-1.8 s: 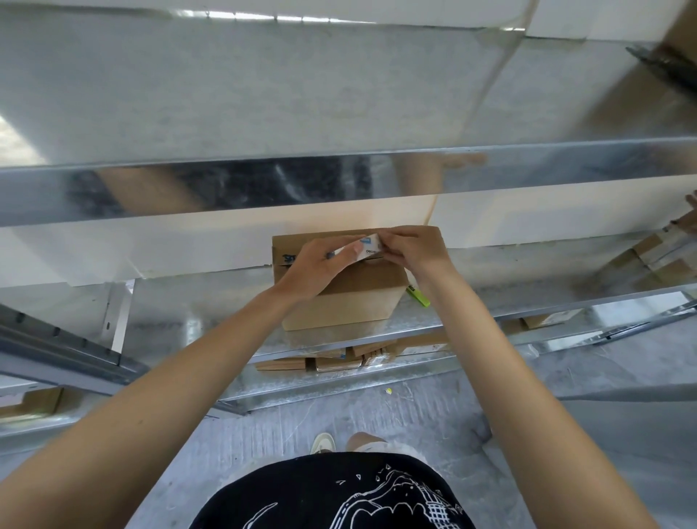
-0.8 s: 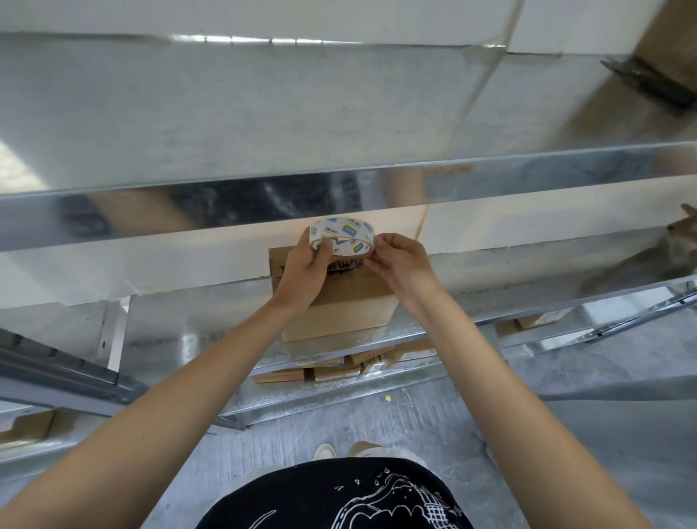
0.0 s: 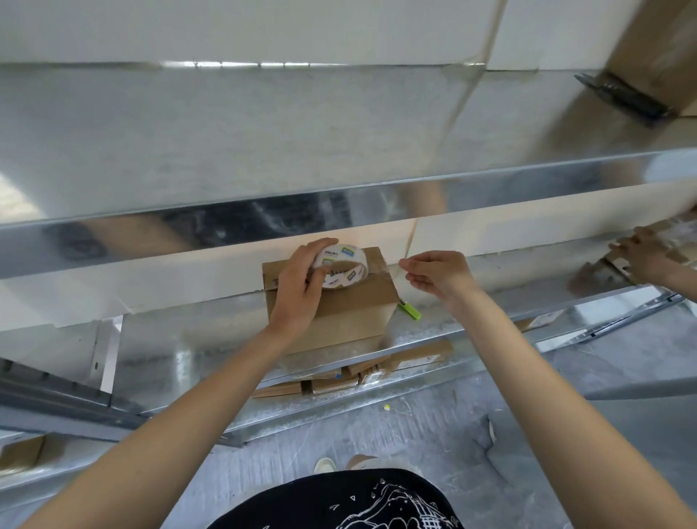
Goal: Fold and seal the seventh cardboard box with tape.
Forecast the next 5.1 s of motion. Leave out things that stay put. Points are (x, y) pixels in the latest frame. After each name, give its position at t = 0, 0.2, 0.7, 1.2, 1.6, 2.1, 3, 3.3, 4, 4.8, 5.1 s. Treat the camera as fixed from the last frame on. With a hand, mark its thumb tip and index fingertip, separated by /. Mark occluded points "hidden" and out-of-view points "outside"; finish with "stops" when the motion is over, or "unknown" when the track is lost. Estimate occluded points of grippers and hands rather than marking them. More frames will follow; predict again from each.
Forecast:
roll of clear tape: (340, 266) (341, 265) (344, 266) (345, 266) (344, 266) (340, 266) (252, 295) (245, 294) (246, 310) (240, 299) (226, 297)
left hand: (322, 263)/(333, 241) (322, 262)/(331, 240) (330, 261)/(336, 231) (330, 259)/(329, 230) (334, 260)/(319, 232) (322, 262)/(323, 236) (271, 291)/(273, 268) (257, 289)/(264, 276) (254, 290)/(260, 268) (260, 303)/(250, 259) (248, 315)/(231, 320)
right hand: (398, 264)/(403, 265) (398, 263)/(402, 262) (394, 272)/(394, 271) (387, 276)/(385, 279) (390, 289)/(375, 284) (360, 296)/(378, 258) (359, 287)/(383, 279) (357, 288)/(381, 276) (356, 290)/(376, 266) (257, 322)/(265, 287) (259, 346)/(252, 273)

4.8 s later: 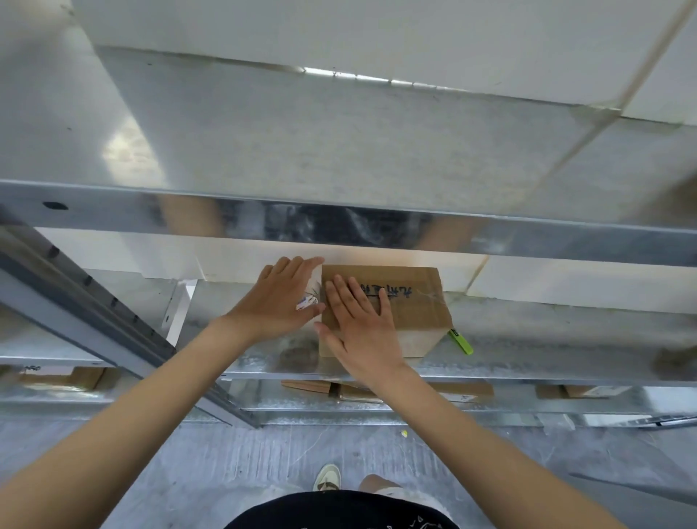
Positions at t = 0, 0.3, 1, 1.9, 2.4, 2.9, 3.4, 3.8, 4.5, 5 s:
brown cardboard box with printed characters: (383, 311) (379, 314) (345, 315) (401, 314) (408, 312) (423, 312) (431, 310) (427, 309) (364, 312) (369, 325)
roll of clear tape: (306, 291) (291, 286) (291, 274) (329, 284) (340, 289) (346, 294) (361, 282) (364, 273) (341, 275) (366, 284)
left hand: (323, 300)/(323, 256) (308, 308)/(289, 308) (279, 269)/(288, 264) (305, 273)/(315, 247) (317, 281)/(324, 260) (349, 293)/(348, 299) (381, 280)/(379, 301) (386, 278)/(382, 292) (321, 275)/(308, 262) (343, 281)/(325, 279)
right hand: (319, 317)/(330, 285) (314, 340)/(322, 269) (329, 341)/(347, 248) (429, 348)/(440, 270) (379, 354)/(428, 269) (375, 330)/(407, 273) (376, 309)/(434, 251) (389, 297)/(435, 248) (398, 304)/(419, 276) (417, 316)/(425, 286)

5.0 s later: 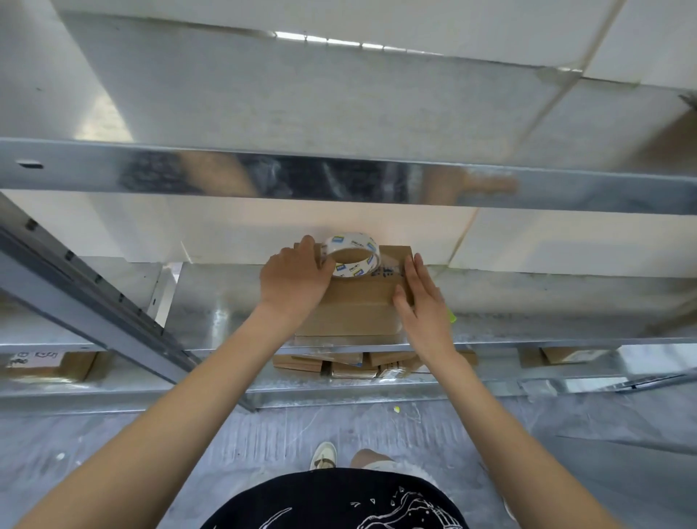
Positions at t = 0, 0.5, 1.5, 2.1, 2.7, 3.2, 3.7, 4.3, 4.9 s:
brown cardboard box with printed characters: (354, 294) (348, 291) (348, 291) (348, 291) (345, 290) (320, 276) (326, 283) (321, 279) (326, 268)
roll of clear tape: (350, 255) (309, 257) (265, 278) (273, 282) (260, 276) (288, 232) (310, 237) (240, 262) (283, 305)
left hand: (327, 253)/(309, 252) (283, 259)/(291, 237) (215, 294)/(262, 256) (251, 291)/(273, 262) (277, 278)/(279, 284) (254, 230)/(259, 211) (269, 227)/(270, 209) (198, 265)/(233, 226) (304, 310)/(289, 306)
right hand: (400, 284)/(407, 256) (401, 287)/(400, 257) (398, 286)/(398, 258) (265, 307)/(285, 260) (301, 318)/(316, 235) (341, 295)/(358, 216) (325, 303)/(351, 214) (327, 305)/(349, 217) (309, 295)/(318, 241)

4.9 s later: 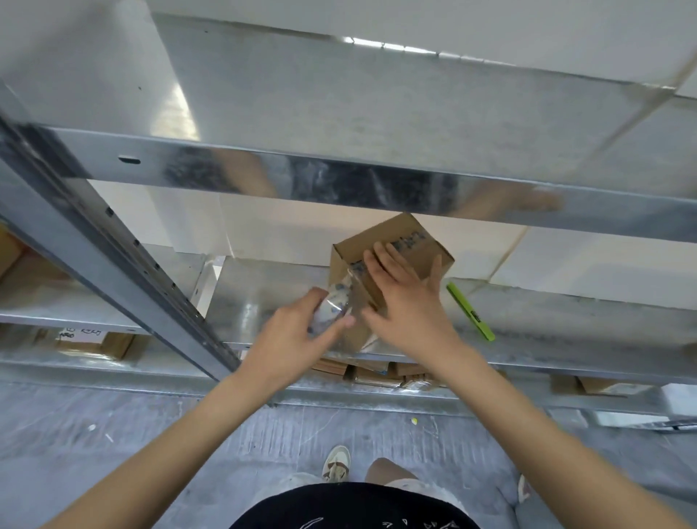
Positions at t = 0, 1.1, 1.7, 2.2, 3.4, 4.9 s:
brown cardboard box with printed characters: (383, 278) (431, 285) (431, 285) (431, 285) (431, 285) (395, 306)
roll of clear tape: (330, 310) (364, 344) (361, 348) (359, 348) (266, 317) (275, 304)
green utility knife: (470, 311) (464, 302) (452, 310) (453, 328) (467, 339) (500, 330)
left hand: (352, 317)/(334, 311) (382, 319)/(370, 262) (381, 324)/(372, 265) (383, 329)/(371, 266) (285, 322)/(272, 300) (347, 300)/(310, 289)
right hand: (355, 301)/(366, 247) (464, 320)/(478, 318) (462, 325)/(458, 331) (473, 345)/(468, 349) (494, 361)/(490, 351) (374, 269)/(371, 247)

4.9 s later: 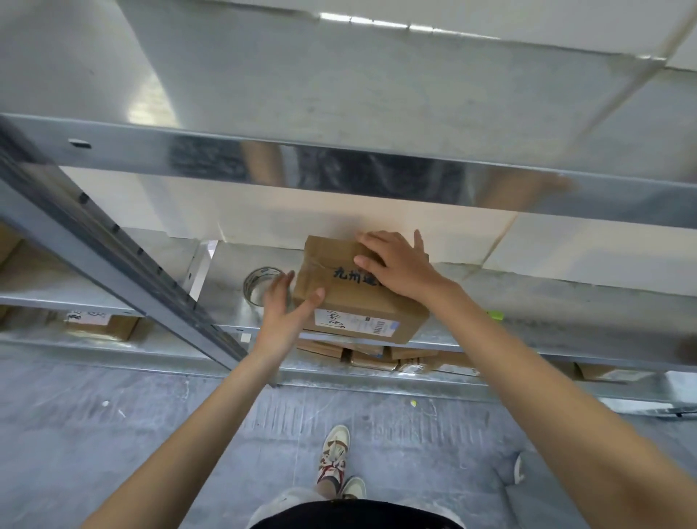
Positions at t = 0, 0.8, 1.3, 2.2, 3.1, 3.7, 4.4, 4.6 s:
brown cardboard box with printed characters: (360, 289) (365, 286) (371, 288) (364, 286) (367, 289) (372, 325) (383, 511) (428, 520)
left hand: (327, 283)/(295, 272) (319, 289)/(314, 278) (311, 266)/(310, 247) (347, 315)/(321, 250) (348, 310)/(314, 238) (334, 316)/(307, 301) (317, 454)/(313, 432) (363, 460)/(357, 442)
right hand: (357, 253)/(355, 230) (397, 309)/(398, 270) (411, 263)/(435, 240) (411, 257)/(426, 233) (406, 284)/(412, 254) (407, 308)/(435, 291) (431, 474)/(450, 429) (477, 487)/(478, 454)

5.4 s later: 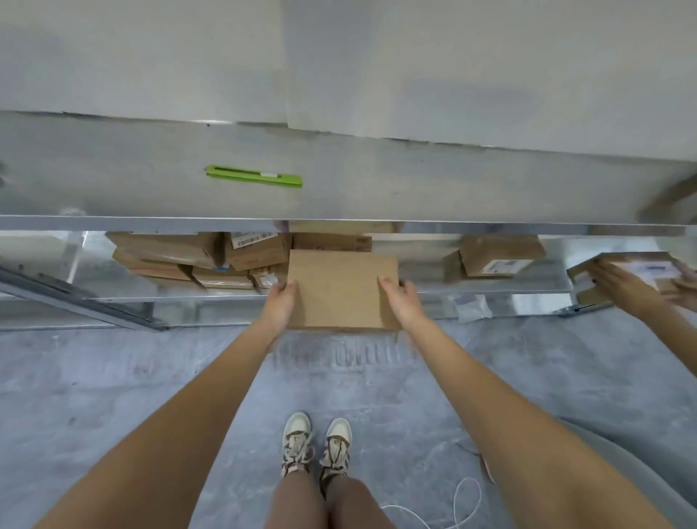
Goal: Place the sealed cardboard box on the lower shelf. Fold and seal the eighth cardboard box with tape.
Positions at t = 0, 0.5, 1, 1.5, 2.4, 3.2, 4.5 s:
brown cardboard box with printed characters: (342, 289) (346, 255) (337, 246) (340, 266) hidden hidden hidden
plain brown cardboard box with flaps: hidden hidden hidden outside outside outside (214, 152)
left hand: (294, 279)/(291, 284) (309, 247)/(306, 241) (303, 233)/(299, 231) (280, 302)/(276, 279) unknown
right hand: (382, 276)/(393, 280) (381, 237)/(380, 243) (379, 229)/(377, 234) (374, 266)/(391, 246) unknown

